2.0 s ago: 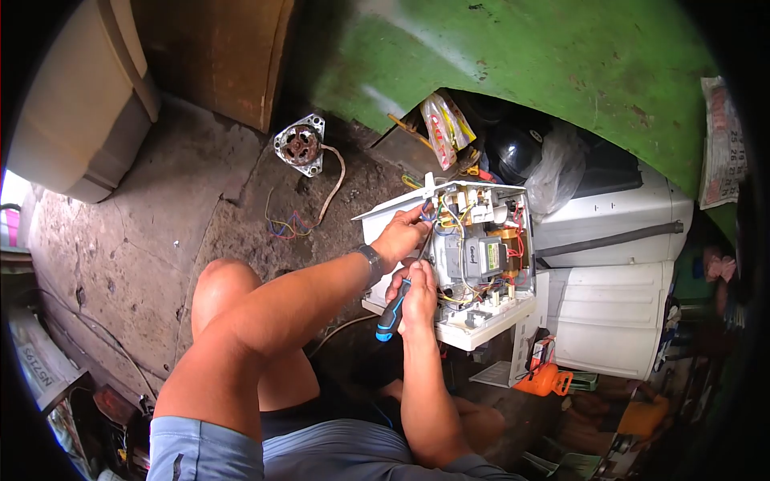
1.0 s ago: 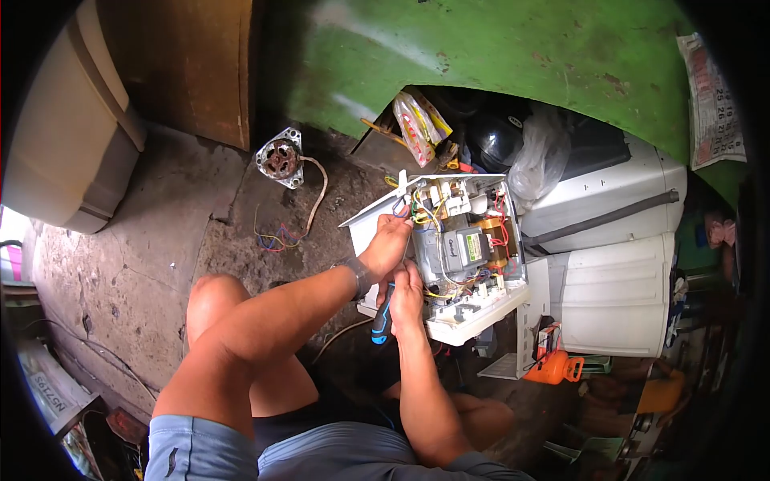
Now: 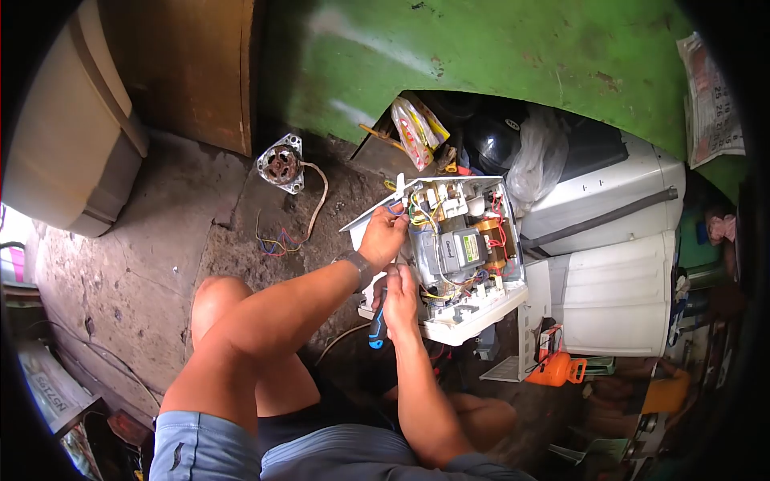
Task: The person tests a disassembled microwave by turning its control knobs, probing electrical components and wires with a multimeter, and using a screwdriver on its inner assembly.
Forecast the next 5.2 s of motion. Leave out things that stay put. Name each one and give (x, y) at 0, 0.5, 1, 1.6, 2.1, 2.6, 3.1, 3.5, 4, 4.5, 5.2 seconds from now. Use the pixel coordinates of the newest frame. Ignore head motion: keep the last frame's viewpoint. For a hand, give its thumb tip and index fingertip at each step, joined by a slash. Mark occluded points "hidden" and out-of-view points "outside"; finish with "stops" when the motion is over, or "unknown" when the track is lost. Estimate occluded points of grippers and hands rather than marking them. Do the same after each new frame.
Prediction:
blue and black screwdriver: (384, 293) (380, 292) (383, 288) (389, 286) (393, 287) (375, 311) (330, 342) stops
red and black clamp multimeter: hidden hidden hidden hidden hidden (441, 370) (441, 370) (440, 375) (437, 366) (502, 366) (507, 366)
small glass fuse: hidden hidden hidden hidden hidden (391, 237) (391, 245) (416, 272) hidden hidden hidden
left hand: (404, 215)/(403, 210) (404, 217)/(401, 218) (404, 218)/(399, 211) (405, 217)/(400, 210) (408, 214)/(404, 212) (394, 217)/(395, 224) (388, 247)/(387, 246) (412, 273)/(414, 269) (444, 291)/(443, 285) (458, 305)/(464, 317) (514, 372)/(506, 354)
right hand: (393, 266)/(381, 273) (392, 264)/(383, 273) (394, 264)/(384, 271) (399, 262)/(388, 272) (402, 264)/(390, 268) (382, 300)/(374, 305) (333, 344)/(338, 338) (438, 358)/(436, 362) (430, 364)/(438, 364) (500, 371)/(515, 358) (522, 386)/(540, 365)

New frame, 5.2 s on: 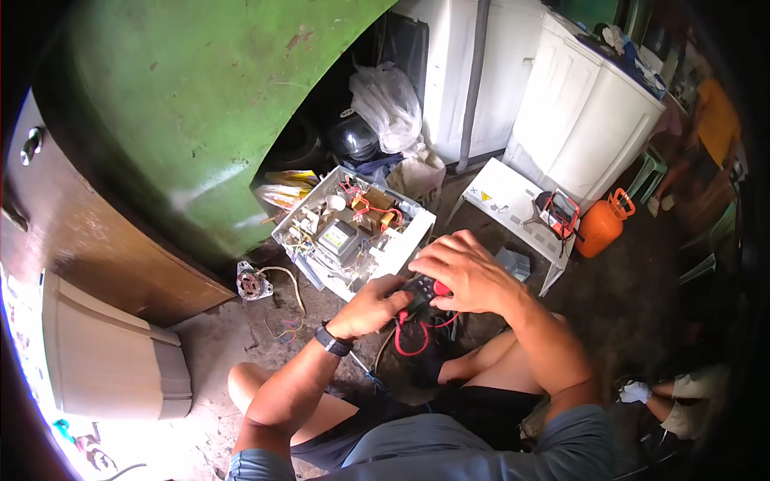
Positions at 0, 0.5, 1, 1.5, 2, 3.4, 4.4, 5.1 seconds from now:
red and black clamp multimeter: (421, 292) (424, 311) (373, 216) (384, 206) stops
red test probe with lead: hidden hidden (466, 324) (447, 347) hidden (461, 318) hidden hidden
left hand: (412, 296)/(410, 283) (392, 309)/(388, 299) (347, 229)/(351, 245) (392, 217)/(375, 220) (348, 268)/(355, 255) (395, 347)/(401, 341) (334, 308)/(341, 297) (345, 314)/(346, 300)
right hand: (441, 299)/(421, 272) (450, 321)/(447, 291) (448, 315)/(449, 310) (429, 330)/(436, 327) (447, 334)/(449, 329) (464, 321)/(476, 316) (366, 339)/(365, 322) (373, 332)/(368, 313)

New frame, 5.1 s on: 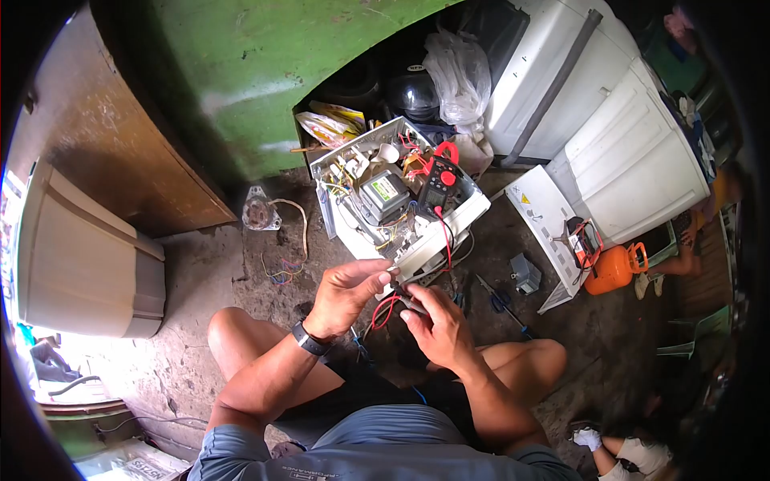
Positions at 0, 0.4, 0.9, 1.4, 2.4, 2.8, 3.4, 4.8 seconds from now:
red test probe with lead: hidden (445, 361) (441, 298) (416, 295) (416, 293) (433, 284) (438, 284) (592, 275)
black test probe with lead: (407, 301) (392, 280) (406, 301) (408, 301) (407, 300) (407, 300) (408, 297) (335, 333)
small glass fuse: (392, 271) (376, 253) (398, 276) (402, 281) (402, 278) (399, 273) (399, 272) hidden
left hand: (385, 280)/(389, 265) (369, 262)/(372, 250) (390, 284)/(395, 273) (393, 289)/(397, 280) (393, 285)/(397, 276) (391, 282)/(396, 272) (392, 279)/(397, 269) (313, 283)/(310, 277)
right hand: (411, 309)/(413, 287) (447, 354)/(424, 353) (441, 308)/(441, 305) (423, 308)/(426, 306) (419, 308)/(423, 308) (432, 299)/(429, 301) (437, 299)/(433, 293) (595, 289)/(586, 261)

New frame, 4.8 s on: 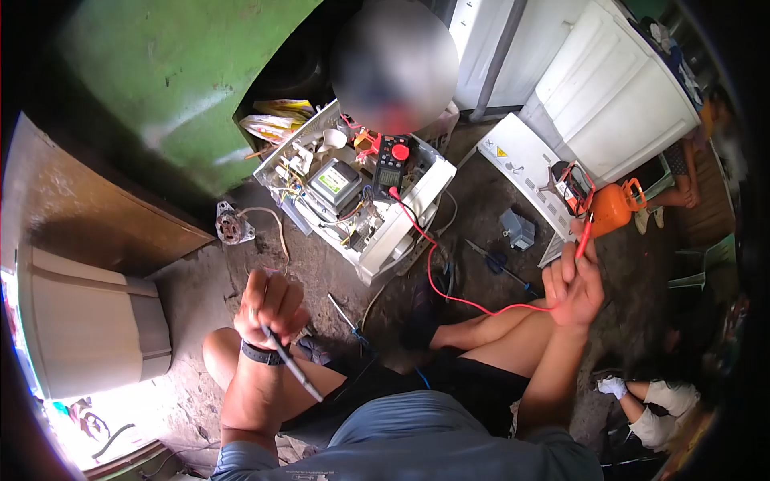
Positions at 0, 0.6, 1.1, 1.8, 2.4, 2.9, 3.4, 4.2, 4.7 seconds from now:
red test probe with lead: (584, 239) (402, 314) (403, 312) (397, 324) (384, 321) (383, 320) (379, 319) (387, 299) (364, 308)
black test probe with lead: (289, 362) (373, 342) (362, 306) (352, 305) (339, 303) (338, 302) hidden hidden hidden
left hand: (253, 316)/(252, 308) (386, 316)/(395, 310) (383, 306)/(385, 299) (376, 307)/(375, 302) (363, 306)/(362, 301) (363, 305)/(361, 300) (358, 304)/(360, 296) (336, 284)/(344, 279) (333, 281)/(337, 275)
right hand: (590, 256)/(574, 224) (408, 323)/(397, 299) (406, 321)/(401, 295) (425, 161)/(419, 151) (411, 152)/(400, 147) (401, 152)/(401, 144) (411, 149)/(410, 140) (367, 312)/(367, 304) (363, 319)/(357, 314)

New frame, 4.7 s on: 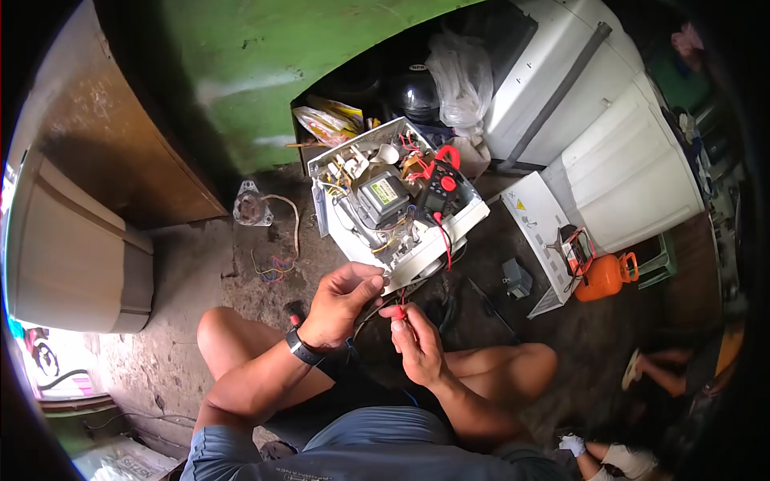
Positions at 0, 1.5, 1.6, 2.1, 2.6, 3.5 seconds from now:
red test probe with lead: (396, 313) (409, 314) (411, 314) (417, 319) (415, 296) (409, 297)
black test probe with lead: hidden (382, 298) (382, 297) (383, 300) (390, 318) (395, 321)
small glass fuse: (385, 279) (378, 270) (378, 269) (376, 274) (388, 291) (395, 293)
left hand: (376, 281)/(380, 276) (370, 271)/(379, 270) (369, 270)/(378, 270) (368, 274)/(378, 277) (381, 288)/(386, 291) (389, 293)/(391, 294)
right hand: (395, 322)/(386, 317) (388, 320)/(397, 312) (389, 319)/(398, 313) (394, 325)/(402, 316) (417, 303)/(411, 299) (408, 301)/(405, 295)

